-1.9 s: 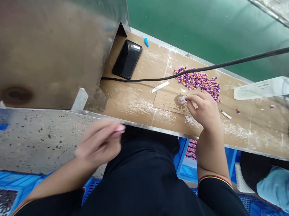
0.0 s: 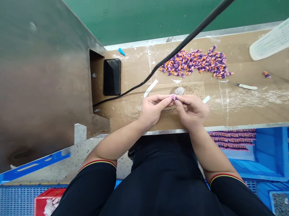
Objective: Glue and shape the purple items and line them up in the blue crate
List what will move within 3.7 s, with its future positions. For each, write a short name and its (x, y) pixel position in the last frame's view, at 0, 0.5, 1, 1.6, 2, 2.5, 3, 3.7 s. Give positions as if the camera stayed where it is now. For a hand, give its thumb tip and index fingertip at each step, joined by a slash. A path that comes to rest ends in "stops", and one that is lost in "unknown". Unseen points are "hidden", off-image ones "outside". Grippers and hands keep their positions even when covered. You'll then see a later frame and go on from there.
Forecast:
small purple and orange figure piece: (176, 98) (175, 98) (177, 97) (260, 112) (276, 149) (257, 141) (257, 142) (257, 144)
small pink plastic piece: (173, 97) (173, 97) (175, 97) (256, 110) hidden hidden hidden hidden
left hand: (175, 98)/(173, 96) (175, 101)/(176, 99) (175, 104)/(179, 98) (173, 105)/(175, 94) (172, 109)/(176, 93) (172, 99)/(171, 95) (171, 98)/(172, 94) (174, 103)/(175, 95)
right hand: (175, 100)/(172, 99) (175, 101)/(172, 100) (176, 100)/(174, 99) (255, 113)/(253, 112) (273, 144)/(273, 142) (258, 143)/(255, 140) unknown

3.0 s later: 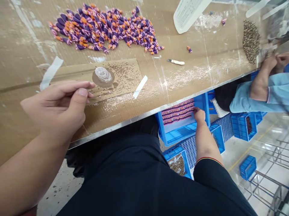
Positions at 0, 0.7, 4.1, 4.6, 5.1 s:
left hand: (88, 90)/(88, 84) (90, 95)/(89, 83) unknown

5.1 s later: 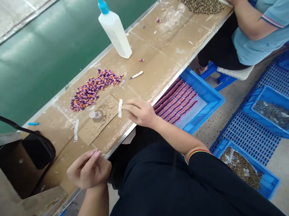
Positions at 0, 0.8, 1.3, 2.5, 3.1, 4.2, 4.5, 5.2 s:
right hand: (127, 108)/(121, 108) (186, 109)/(184, 107) (186, 109)/(184, 108) (186, 109)/(184, 109) stops

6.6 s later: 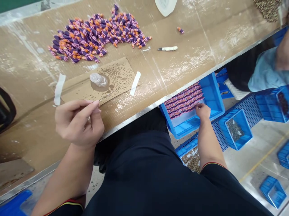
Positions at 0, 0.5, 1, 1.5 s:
right hand: (196, 107)/(195, 106) (190, 106)/(189, 109) (201, 104)/(199, 106) (194, 109)/(192, 108)

